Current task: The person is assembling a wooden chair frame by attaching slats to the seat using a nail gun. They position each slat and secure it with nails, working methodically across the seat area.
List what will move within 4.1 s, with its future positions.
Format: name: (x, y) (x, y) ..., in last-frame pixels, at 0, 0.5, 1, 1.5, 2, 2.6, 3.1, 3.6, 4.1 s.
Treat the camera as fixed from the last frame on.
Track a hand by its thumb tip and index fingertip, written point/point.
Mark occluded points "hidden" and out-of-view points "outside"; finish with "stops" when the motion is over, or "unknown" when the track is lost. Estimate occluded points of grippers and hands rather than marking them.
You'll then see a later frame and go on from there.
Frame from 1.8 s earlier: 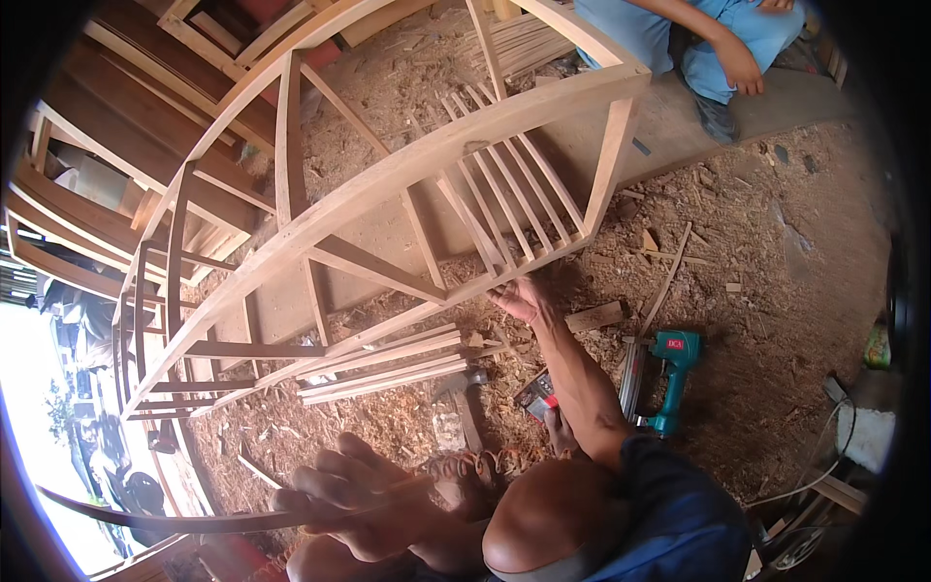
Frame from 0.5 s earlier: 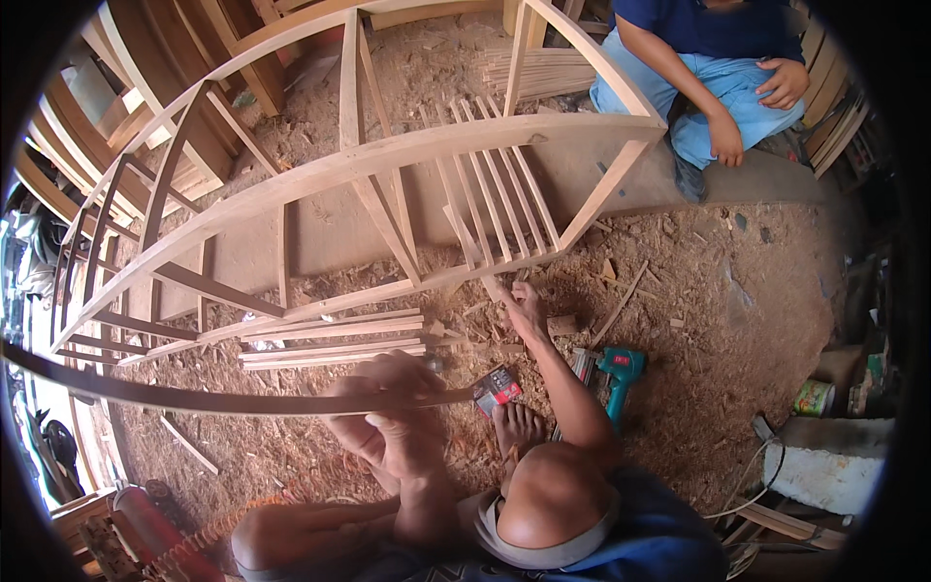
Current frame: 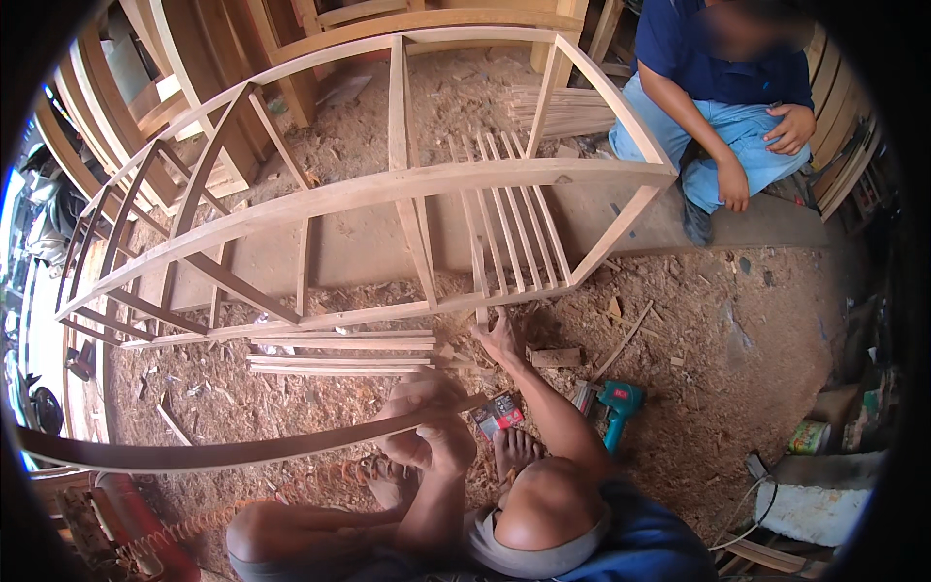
short wooden spacer block: (480, 281) (541, 373) (574, 384) (572, 385) (540, 333) (468, 254) stops
long thin wooden slat: (262, 451) (457, 210) (556, 311) (464, 228) (453, 224) stops
left hand: (404, 405)/(412, 396) (517, 387)/(515, 380) (510, 421)/(509, 409) (466, 259)/(450, 248) (462, 265)/(458, 260) (453, 257)/(450, 253) (457, 257)/(463, 263) stops
right hand: (471, 324)/(497, 307) (532, 421)/(540, 417) (557, 429)/(559, 427) (558, 428)/(561, 430) (534, 388)/(541, 368) (474, 297)/(474, 275) (481, 296)/(477, 291) (479, 296)/(478, 290) (561, 343)/(573, 321)

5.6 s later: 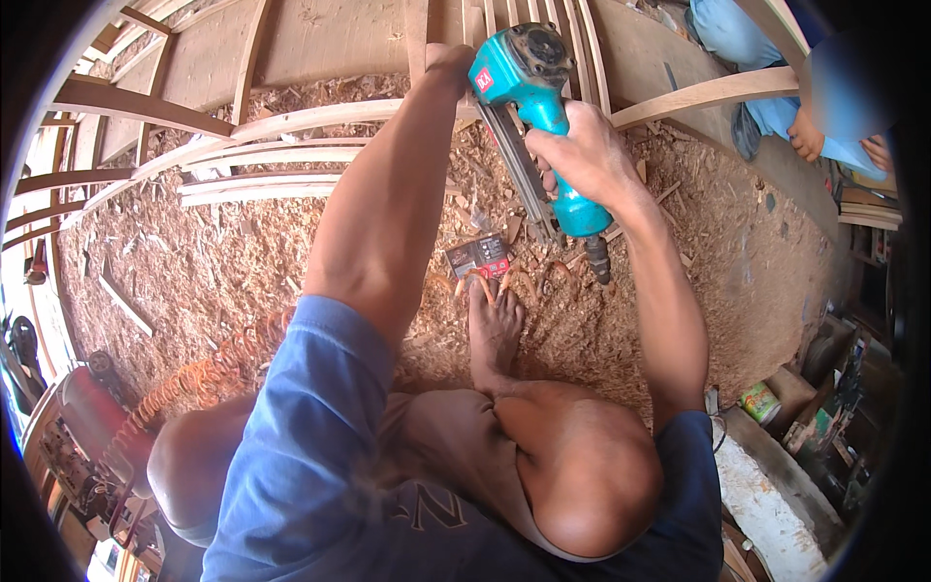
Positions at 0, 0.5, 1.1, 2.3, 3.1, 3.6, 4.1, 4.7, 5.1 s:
teal pneumatic nail gun: (538, 124) (545, 119) (564, 104) (517, 99) (613, 321) (600, 318) (605, 322) (615, 316) (620, 322)
short wooden spacer block: (479, 29) (479, 28) (476, 53) hidden (491, 74) (486, 49) stops
left hand: (481, 52)/(469, 65) (484, 67)/(473, 72) (476, 142)/(475, 135) (479, 195)/(480, 192) (496, 97)/(485, 99) (475, 98)/(476, 102) (464, 74)/(465, 68) (362, 171)/(378, 169) (357, 146)/(364, 129)
right hand: (532, 134)/(542, 152) (539, 134)/(545, 144) (559, 120)/(565, 132) (522, 117)/(536, 135) (612, 318)/(609, 319) (597, 319)/(599, 322) (615, 323)/(629, 324) (593, 311)/(609, 308) (524, 272)/(538, 254)

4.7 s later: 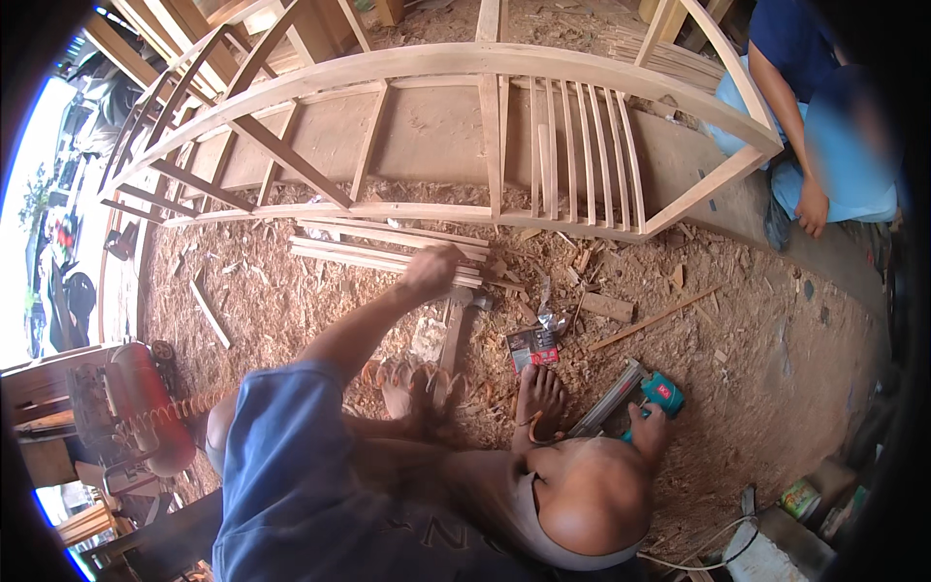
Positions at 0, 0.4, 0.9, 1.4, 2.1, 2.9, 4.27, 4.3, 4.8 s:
long thin wooden slat: hidden hidden (417, 241) (590, 309) (607, 230) (510, 137) stops
left hand: (447, 262)/(460, 263) (446, 241)/(453, 228) (466, 260)/(474, 247) (524, 296)/(533, 280) (554, 233)/(563, 230) (520, 157)/(505, 173) (514, 156)/(503, 177) stops
right hand: (630, 403)/(646, 402) (569, 359)/(583, 346) (504, 265)/(506, 250) (673, 347)/(676, 332) (630, 369)/(628, 378) (505, 205)/(509, 206) (566, 247)/(560, 239) (561, 248)/(554, 240) (553, 216)/(542, 211)

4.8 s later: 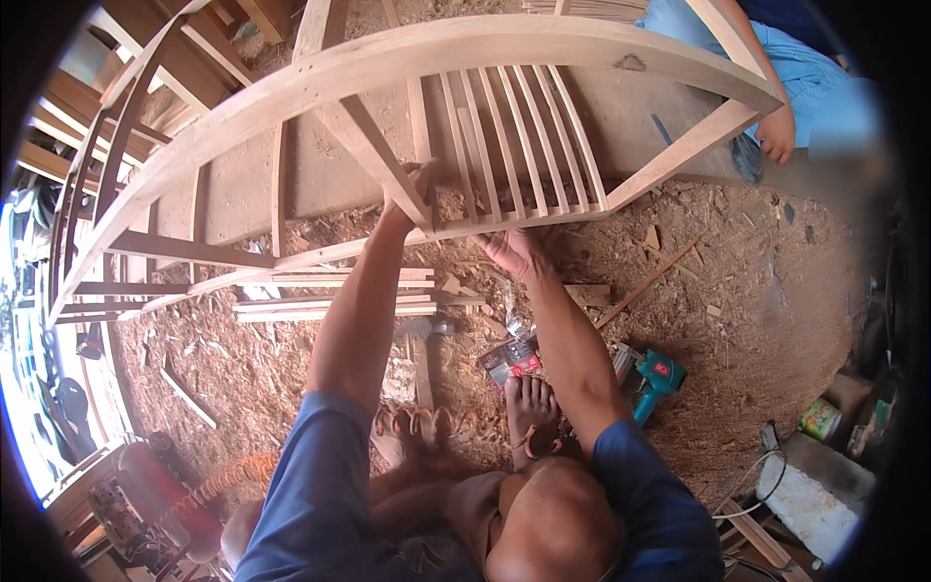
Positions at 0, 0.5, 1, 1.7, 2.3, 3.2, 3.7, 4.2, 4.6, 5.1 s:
short wooden spacer block: (474, 163) (478, 161) (486, 179) (494, 249) (475, 270) (449, 179) (446, 175) (446, 174) (447, 174) (455, 171)
long thin wooden slat: (423, 138) (428, 134) (428, 133) (430, 132) (431, 132) (433, 132) (434, 125) stops
right hand: (499, 206)/(485, 202) (505, 211)/(496, 209) (513, 229)/(502, 223) (492, 287)/(509, 276) (513, 338)/(512, 339) (468, 223)/(464, 227) (467, 220)/(461, 222) (467, 221)/(462, 223) (468, 222)/(462, 226) (478, 226)/(472, 234)

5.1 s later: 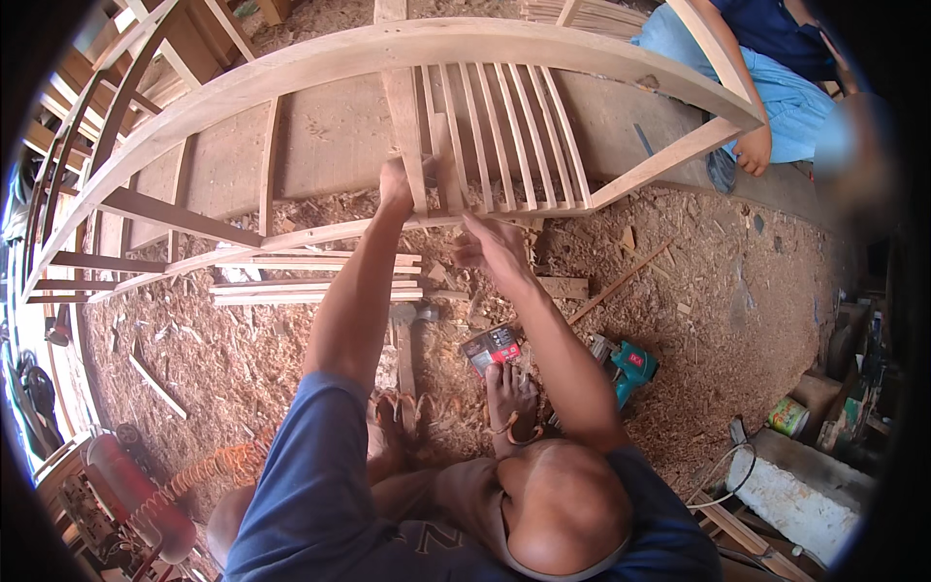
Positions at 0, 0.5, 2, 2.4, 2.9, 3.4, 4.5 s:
teal pneumatic nail gun: (626, 372) (626, 372) (485, 223) (482, 222) (475, 227) (529, 269) (610, 389)
short wooden spacer block: (447, 163) (448, 162) hidden hidden hidden (453, 145) (447, 174)
left hand: (435, 159)/(430, 165) (435, 161)/(428, 165) (447, 157)/(442, 162) (448, 157)/(442, 162) (446, 157)/(441, 160) (448, 156)/(441, 161) (447, 211)/(448, 190)
right hand: (468, 215)/(461, 223) (647, 381)/(661, 382) (492, 233)/(510, 246) (485, 233)/(501, 242) (479, 236)/(499, 256) (521, 271)/(533, 285) (611, 384)/(610, 381)

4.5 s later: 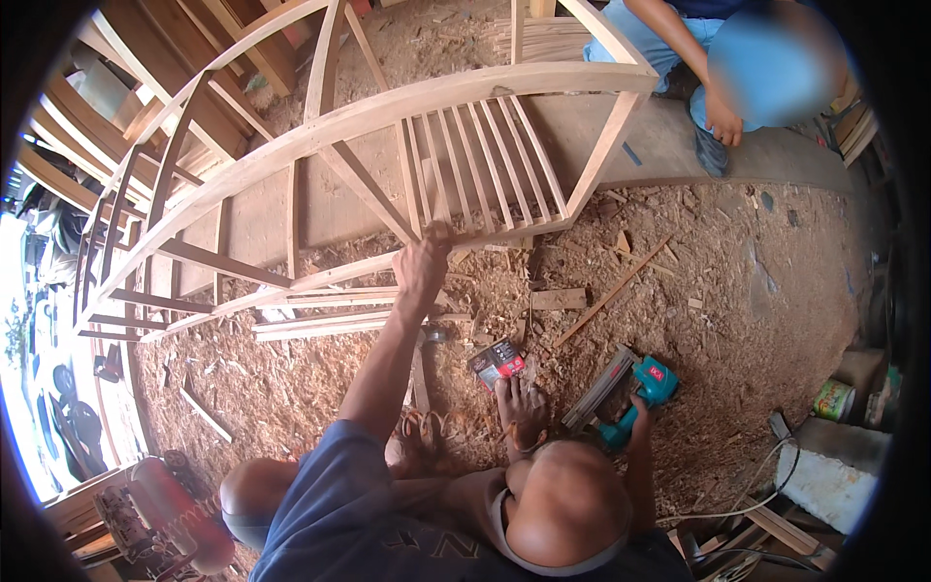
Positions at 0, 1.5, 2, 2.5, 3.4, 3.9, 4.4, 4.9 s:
short wooden spacer block: (439, 211) (449, 194) (437, 193) (441, 200) (447, 213) (450, 203) (434, 203) (429, 199)
right hand: (634, 393)/(635, 391) (634, 395)/(632, 398) (639, 392)/(636, 396) (637, 391)/(634, 396) (633, 404)/(633, 405) (629, 411)/(630, 411) (637, 398)/(636, 401) (637, 397)/(635, 400)

